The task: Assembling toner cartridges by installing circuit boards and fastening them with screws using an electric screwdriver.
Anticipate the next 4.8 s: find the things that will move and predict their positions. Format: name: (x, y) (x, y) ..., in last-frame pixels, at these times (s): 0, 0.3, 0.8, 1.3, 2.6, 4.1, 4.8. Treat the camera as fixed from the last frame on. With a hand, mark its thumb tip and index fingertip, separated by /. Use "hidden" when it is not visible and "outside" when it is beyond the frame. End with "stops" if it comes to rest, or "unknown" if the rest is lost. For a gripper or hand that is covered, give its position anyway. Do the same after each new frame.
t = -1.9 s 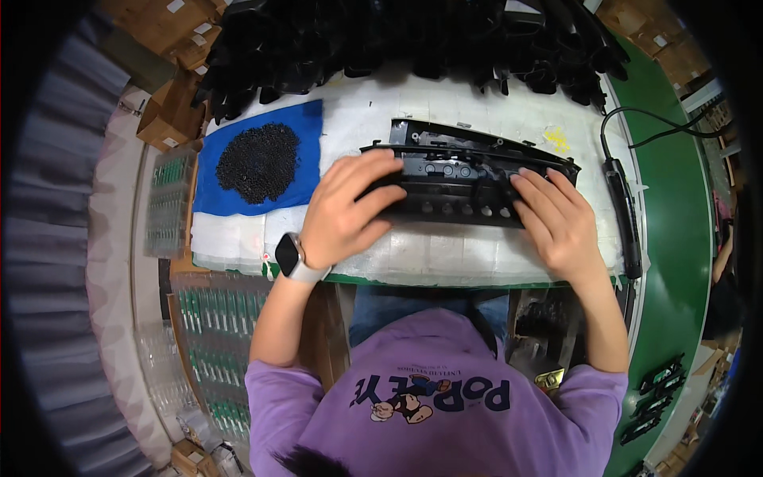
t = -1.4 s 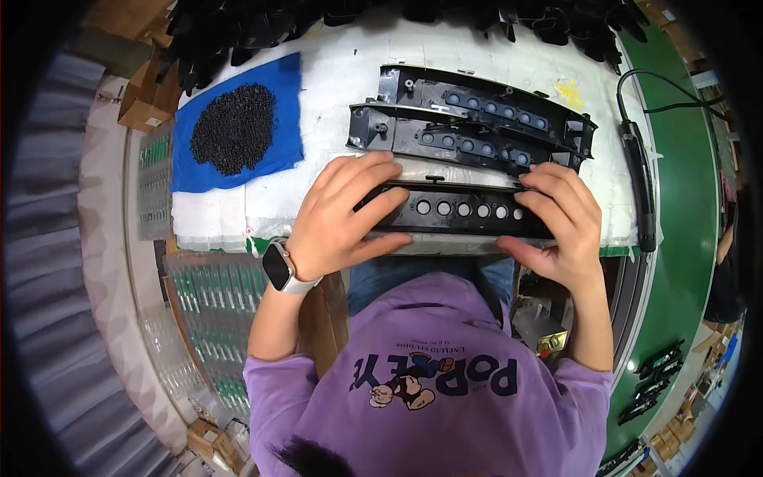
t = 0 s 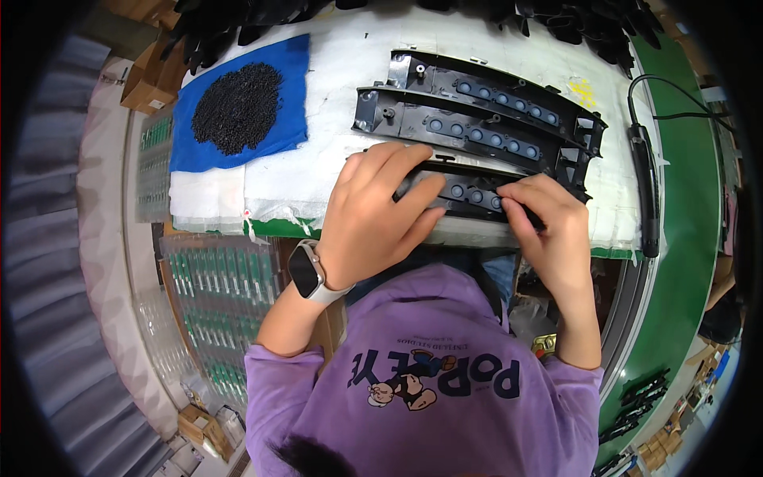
black plastic housing: (459, 193) (458, 192) (480, 191) (464, 173) (449, 138) stops
black plastic housing: hidden hidden hidden hidden outside (449, 190) (447, 186)
black plastic housing: (495, 93) (495, 93) (480, 81) (455, 70) (444, 58) stops
black plastic housing: (475, 134) (475, 134) (479, 135) (473, 116) (437, 103) stops
left hand: (431, 211)/(436, 182) (425, 228)/(440, 195) (432, 206)/(459, 115) (434, 130)/(380, 25) (169, 20)/(123, 8) (424, 215)/(425, 143) (374, 108)/(338, 63)
right hand: (511, 203)/(511, 190) (513, 201)/(524, 193) (515, 130)/(533, 80) (493, 112)/(480, 73) (513, 146)/(512, 123) (509, 193)/(518, 134) (516, 114)/(513, 71)

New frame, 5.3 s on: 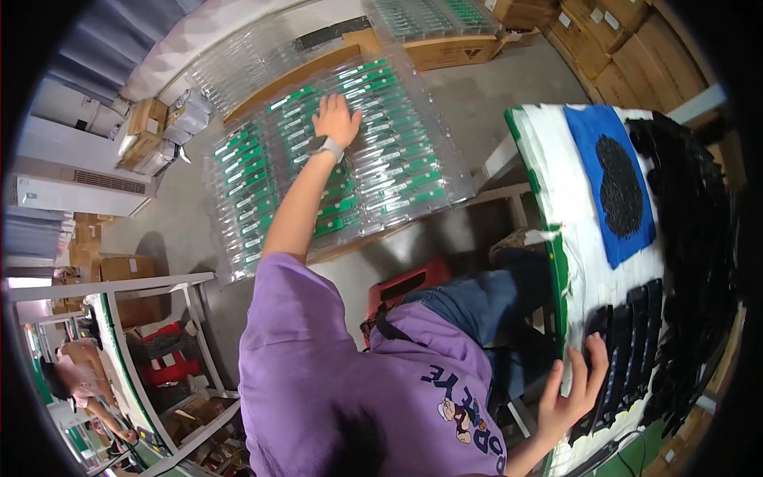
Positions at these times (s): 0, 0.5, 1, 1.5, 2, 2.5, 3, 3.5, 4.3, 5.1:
green circuit board: hidden hidden hidden hidden hidden hidden hidden (588, 286) (643, 400) (638, 336)
green circuit board: hidden hidden hidden hidden hidden hidden hidden (590, 256) (657, 349) (646, 326)
green circuit board: hidden (372, 80) (375, 65) (375, 67) (303, 62) (291, 91) (278, 72) (578, 243) (659, 336) (663, 310)
left hand: (357, 111)/(340, 94) (368, 95)/(362, 82) (359, 77)/(363, 64) (359, 74)/(360, 64) (302, 77)/(292, 68) (289, 103)/(285, 92) (287, 81)/(281, 72) (569, 295)/(595, 259) (640, 376)/(644, 362) (656, 318)/(653, 327)
right hand: (565, 363)/(574, 352) (521, 333)/(528, 322) (520, 326)/(524, 315) unknown

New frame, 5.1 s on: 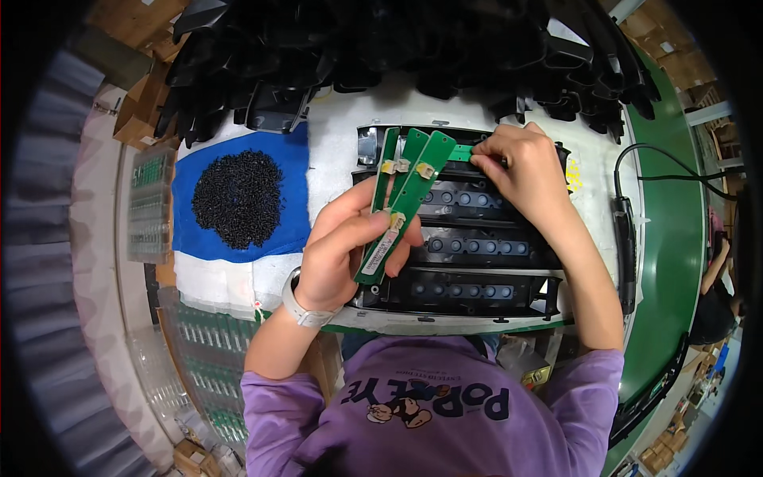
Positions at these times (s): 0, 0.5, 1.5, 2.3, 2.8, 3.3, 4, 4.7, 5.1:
green circuit board: (405, 205) (406, 188) (456, 194) (459, 194) (469, 192) (478, 190) stops
green circuit board: (405, 165) (381, 197) (370, 188) (387, 196) (400, 191) (465, 219) (464, 241) (471, 235) (475, 237)
green circuit board: (385, 169) (358, 201) (350, 203) (366, 208) (374, 213) (356, 205) (362, 206) (368, 209) (388, 235)
left hand: (378, 210)/(415, 185) (394, 194)/(404, 169) (354, 177)/(389, 162) (369, 181)/(408, 172) (366, 180)/(414, 163) (342, 170)/(396, 167) (339, 170)/(400, 175) (345, 170)/(408, 178) (326, 165)/(436, 194)
right hand: (481, 159)/(486, 154) (428, 215)/(438, 200) (486, 202)/(488, 199) (486, 201)/(489, 197) (414, 215)/(435, 203) (497, 235)/(500, 230) (498, 249)/(502, 249) (507, 245)/(522, 247) (416, 251)/(391, 232)

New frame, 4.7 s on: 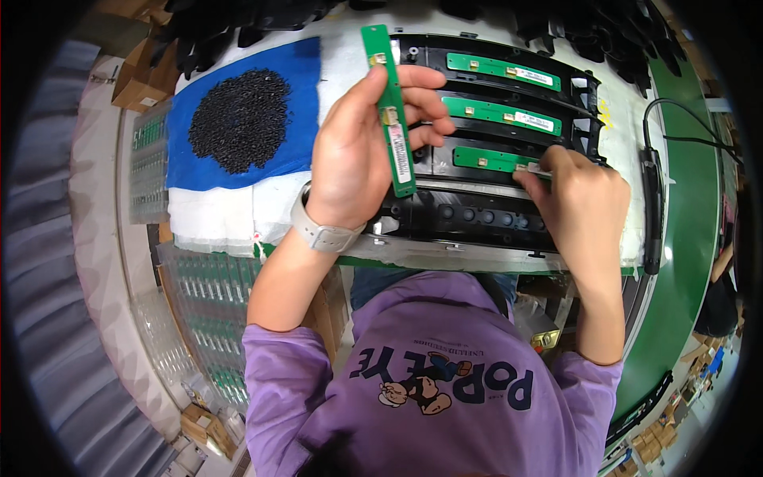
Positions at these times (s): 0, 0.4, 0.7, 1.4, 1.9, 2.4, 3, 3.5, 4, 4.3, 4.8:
green circuit board: (390, 112) (415, 135) (446, 194) (468, 214) (492, 220) stops
black electric screwdriver: (652, 209) (652, 209) (652, 209) (652, 209) (652, 209) (651, 182) (664, 211) hidden (697, 107) (697, 104) (685, 70)
left hand: (366, 63)/(437, 79) (344, 55)/(474, 87) (339, 43)/(445, 63) (332, 64)/(380, 66) (261, 102)/(243, 98) (230, 82)/(246, 82) (365, 55)/(397, 64) (526, 72)/(539, 84) (513, 101)/(520, 87) (511, 104)/(516, 93) (503, 109)/(509, 94)
right hand: (540, 173)/(558, 176) (448, 156)/(422, 124) (508, 210)/(520, 187) (513, 222)/(519, 217) (548, 215)/(552, 208) (654, 173)/(668, 166) (662, 199)/(663, 191) unknown

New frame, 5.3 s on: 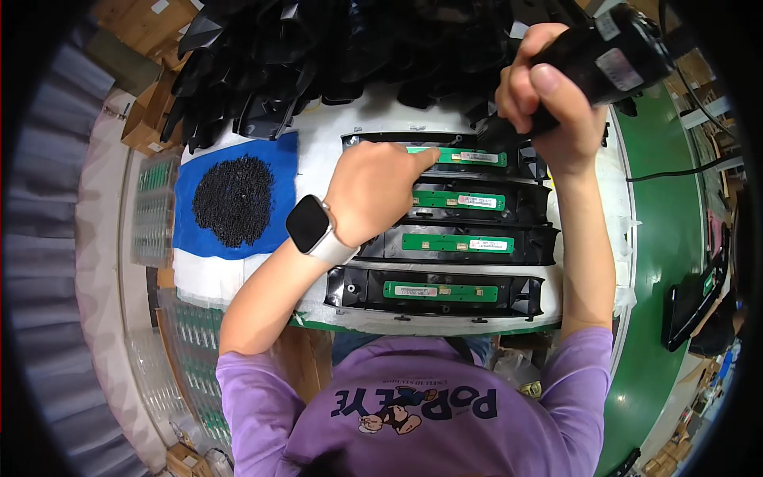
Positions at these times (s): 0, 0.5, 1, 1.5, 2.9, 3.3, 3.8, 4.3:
black electric screwdriver: (578, 78) (538, 67) (594, 80) (611, 125) (472, 45) (516, 57) (596, 114) (585, 102)
small black screws: hidden hidden hidden (441, 156) hidden hidden (425, 157) (431, 163)
left hand: (402, 170)/(431, 152) (411, 166)/(426, 161) (426, 141)/(432, 145) (428, 148)/(437, 159) (381, 120)/(399, 140) (419, 151)/(420, 150) (416, 145)/(421, 169) (425, 154)/(425, 182)
right hand: (547, 73)/(522, 43) (482, 71)/(486, 64) (588, 57)/(551, 31) (684, 114)/(655, 57) (420, 55)/(431, 66) (464, 46)/(462, 43) (674, 106)/(628, 42) (648, 75)/(607, 25)

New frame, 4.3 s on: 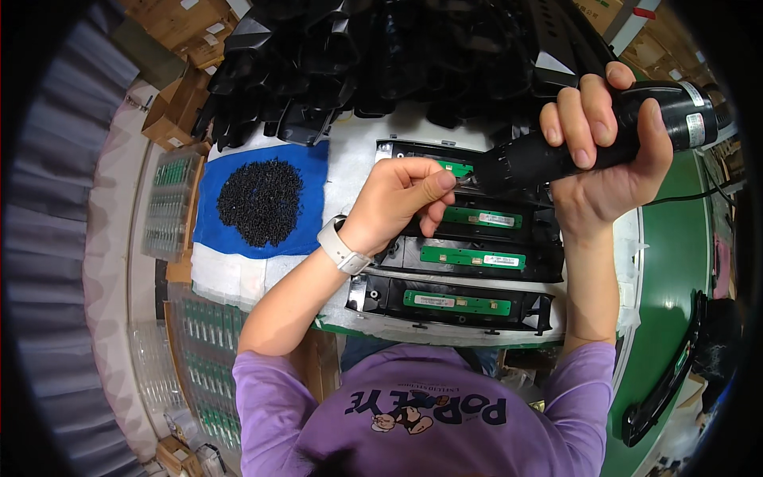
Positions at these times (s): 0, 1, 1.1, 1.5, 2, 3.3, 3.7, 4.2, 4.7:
black electric screwdriver: (598, 135) (462, 69) (458, 64) (497, 82) (590, 174) (612, 164) (637, 139) (611, 121) (605, 122)
small black screws: (457, 181) hidden hidden hidden (438, 197) (467, 203) hidden hidden hidden
left hand: (452, 173)/(450, 199) (316, 141)/(333, 133) (317, 129)/(336, 123) (363, 127)/(382, 114) (432, 157)/(474, 167) (459, 211)/(468, 205) (325, 186)/(308, 170) (253, 199)/(245, 202) (324, 184)/(326, 176)
right hand: (655, 108)/(622, 65) (401, 87)/(414, 93) (398, 89)/(411, 95) (442, 96)/(445, 79) (651, 181)/(607, 107) (674, 140)/(634, 92) (640, 114)/(614, 90) (586, 102)/(576, 93) (576, 105)/(573, 111)

